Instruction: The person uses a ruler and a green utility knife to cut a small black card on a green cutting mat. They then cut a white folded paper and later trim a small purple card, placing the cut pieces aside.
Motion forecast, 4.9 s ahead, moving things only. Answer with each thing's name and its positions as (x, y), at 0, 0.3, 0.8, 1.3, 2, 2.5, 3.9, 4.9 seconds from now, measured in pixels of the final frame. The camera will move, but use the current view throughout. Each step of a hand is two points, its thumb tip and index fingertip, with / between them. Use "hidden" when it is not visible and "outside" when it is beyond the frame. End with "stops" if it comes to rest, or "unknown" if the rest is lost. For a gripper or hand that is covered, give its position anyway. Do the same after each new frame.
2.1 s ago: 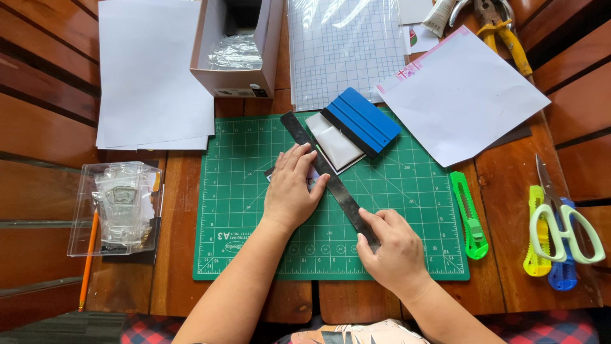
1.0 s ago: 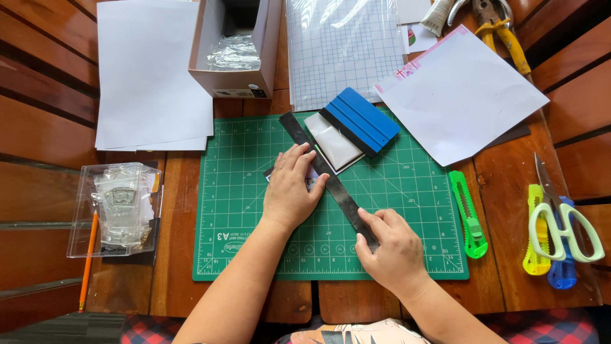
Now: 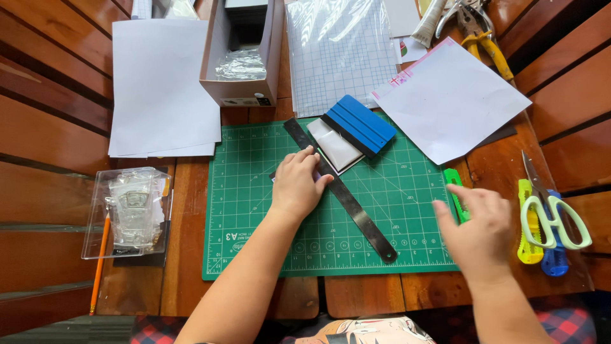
green utility knife: (457, 199) (457, 199) (457, 199) (457, 199) (461, 200) (449, 197) (363, 177) (316, 164)
right hand: (438, 203)/(450, 188) (359, 238)/(361, 215) (364, 230)/(363, 214) (364, 230)/(364, 214) (454, 209)/(467, 192) (451, 188)/(449, 176) (368, 181)/(371, 158) (331, 170)/(320, 146)

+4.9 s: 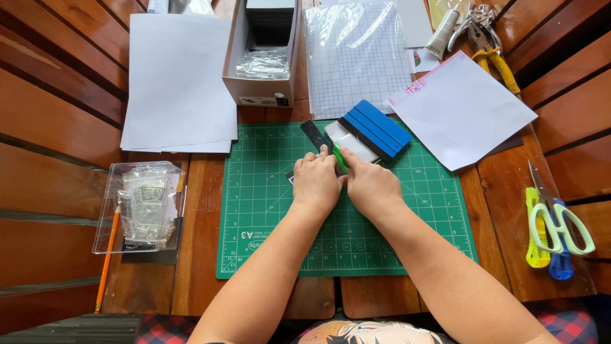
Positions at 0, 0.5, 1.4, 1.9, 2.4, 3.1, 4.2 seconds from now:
green utility knife: (344, 163) (343, 164) (354, 175) (364, 188) (369, 195) (344, 162) (348, 170)
right hand: (351, 172)/(340, 148) (350, 171)/(339, 148) (362, 187)/(350, 164) (375, 203)/(361, 179) (383, 210)/(367, 185) (353, 174)/(342, 148) (357, 180)/(345, 157)

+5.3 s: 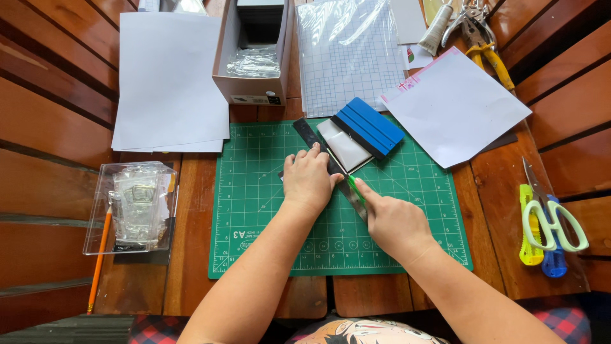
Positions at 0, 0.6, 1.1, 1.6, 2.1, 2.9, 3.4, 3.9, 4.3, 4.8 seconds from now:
metal ruler: (345, 187) (347, 187) (343, 187) (344, 187) (345, 187) (345, 188) (346, 187) (334, 212) (324, 215) (323, 211)
green utility knife: (357, 190) (350, 166) (335, 161) (334, 161) (337, 165) (352, 185) (377, 200) (392, 180) (346, 153) (361, 197)
small purple card with black back: (305, 175) (307, 174) (305, 174) (305, 175) (304, 175) (304, 174) (305, 174) (297, 190) (291, 189) (294, 185)
white folded paper: (345, 145) (345, 145) (345, 145) (345, 145) (345, 145) (345, 145) (345, 145) (345, 145) (337, 137) (370, 143)
blue squeegee: (368, 127) (368, 127) (368, 127) (368, 127) (368, 127) (368, 127) (368, 127) (368, 127) (370, 127) (376, 110)
left hand: (339, 178)/(326, 159) (340, 179)/(326, 158) (338, 179)/(326, 157) (338, 179)/(326, 157) (337, 179)/(325, 157) (338, 178)/(325, 157) (338, 178)/(325, 158) (331, 204)/(321, 179) (325, 197)/(316, 165) (309, 177)/(320, 160)
right hand: (371, 206)/(357, 181) (362, 179)/(348, 154) (343, 169)/(333, 145) (341, 172)/(332, 147) (348, 172)/(334, 152) (366, 198)/(352, 173) (382, 210)/(366, 184) (390, 192)/(394, 182) (340, 162)/(353, 149) (350, 208)/(363, 200)

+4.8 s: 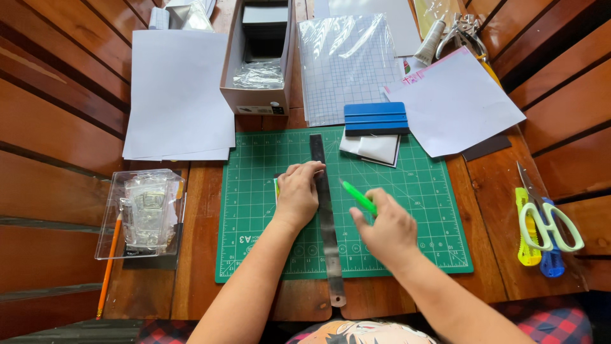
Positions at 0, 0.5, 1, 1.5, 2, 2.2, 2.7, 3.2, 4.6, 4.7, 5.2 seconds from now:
metal ruler: (327, 216) (336, 209) (372, 200) (397, 192) (406, 181) (462, 158) (493, 164) (488, 173) stops
green utility knife: (364, 201) (345, 212) (399, 207) (432, 203) (445, 202) (496, 186) (517, 160) (403, 105) (534, 146) (538, 149) (460, 163)
small purple card with black back: (299, 191) (300, 188) (299, 187) (310, 192) (313, 193) (285, 147) (274, 182) stops
white folded paper: (370, 147) (370, 147) (370, 147) (370, 147) (370, 147) (370, 147) (370, 147) (370, 147) (386, 157) (390, 160) (389, 181)
blue squeegee: (376, 118) (376, 118) (376, 118) (376, 118) (376, 118) (376, 118) (376, 118) (374, 120) (477, 141) stops
left hand: (313, 183)/(323, 166) (316, 181)/(314, 162) (327, 188)/(318, 168) (332, 196)/(335, 185) (304, 187)/(318, 166) (274, 159)/(294, 150) (304, 203)/(298, 181) (300, 192)/(296, 177) (370, 152)/(349, 128) (378, 146)/(362, 127) (401, 153)/(432, 123)
right hand: (353, 212)/(365, 204) (333, 242)/(352, 218) (390, 226)/(391, 207) (427, 212)/(424, 201) (432, 209)/(430, 197) (477, 193)/(478, 182) (510, 172)/(507, 164) (376, 131)/(410, 113) (500, 152)/(523, 146) (502, 151)/(537, 143) (428, 183)/(436, 138)

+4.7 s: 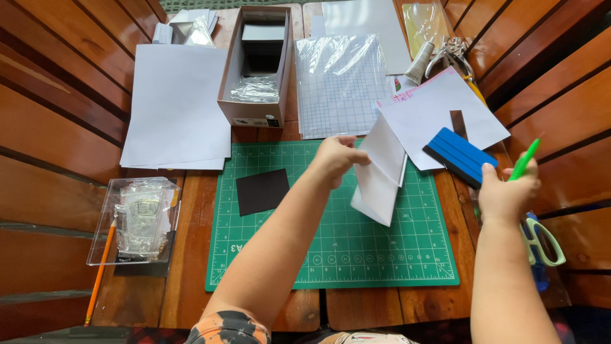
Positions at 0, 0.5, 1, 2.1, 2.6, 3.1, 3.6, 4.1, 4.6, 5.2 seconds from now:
green utility knife: (522, 164) (447, 176) (415, 181) (373, 180) (366, 180) (360, 180) (365, 187) (379, 204) (387, 214) (412, 230)
small black card: hidden hidden (366, 195) (346, 191) stops
white folded paper: (380, 172) (374, 192) (348, 157) stops
left hand: (369, 159)/(355, 140) (387, 166)/(417, 138) (290, 99)/(296, 86) (366, 205)/(354, 177) (365, 204)/(352, 178) (366, 204)/(352, 177) (367, 205)/(352, 179) (367, 204)/(352, 179) (366, 204)/(351, 179) (375, 208)/(355, 177)
right hand: (488, 166)/(521, 159) (417, 195)/(424, 152) (386, 190)/(409, 164) (373, 188)/(368, 167) (368, 189)/(361, 169) (367, 190)/(359, 170) (374, 196)/(363, 176) (388, 214)/(377, 193) (398, 229)/(385, 207) (417, 240)/(407, 214)

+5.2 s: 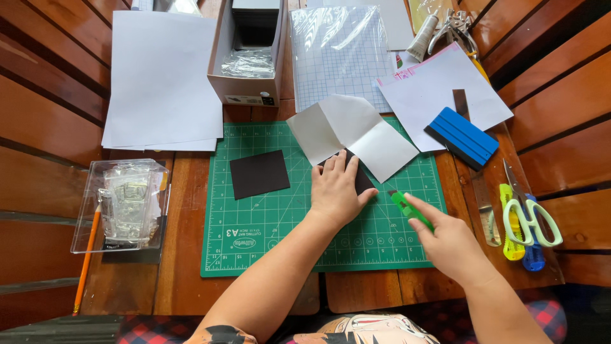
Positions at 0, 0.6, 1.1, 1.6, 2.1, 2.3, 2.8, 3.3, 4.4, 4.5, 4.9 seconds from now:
green utility knife: (412, 214) (423, 196) (413, 204) (351, 154) (341, 152) (340, 151) (338, 152) (346, 165) (376, 198) (390, 197) (396, 198)
small black card: (344, 176) (333, 178) (314, 160) (315, 160) (314, 160) (314, 160) (314, 161) (314, 161) (315, 160) (317, 160) (318, 166)
white folded paper: (349, 137) (357, 150) (357, 178) (357, 178) (357, 177) (357, 177) (357, 177) (357, 178) (360, 185) stops
left hand: (374, 192)/(354, 160) (355, 180)/(349, 159) (330, 178)/(343, 157) (337, 169)/(331, 143) (338, 168)/(331, 142) (338, 168)/(331, 143) (338, 168)/(331, 143) (337, 168)/(330, 143) (336, 167)/(330, 145) (334, 171)/(323, 137) (329, 180)/(317, 142)
right hand: (418, 224)/(408, 198) (424, 197)/(422, 171) (414, 208)/(411, 181) (351, 164)/(346, 142) (345, 162)/(339, 140) (344, 160)/(338, 139) (345, 163)/(338, 142) (356, 177)/(347, 156) (373, 206)/(370, 184) (385, 200)/(391, 178) (388, 201)/(396, 183)

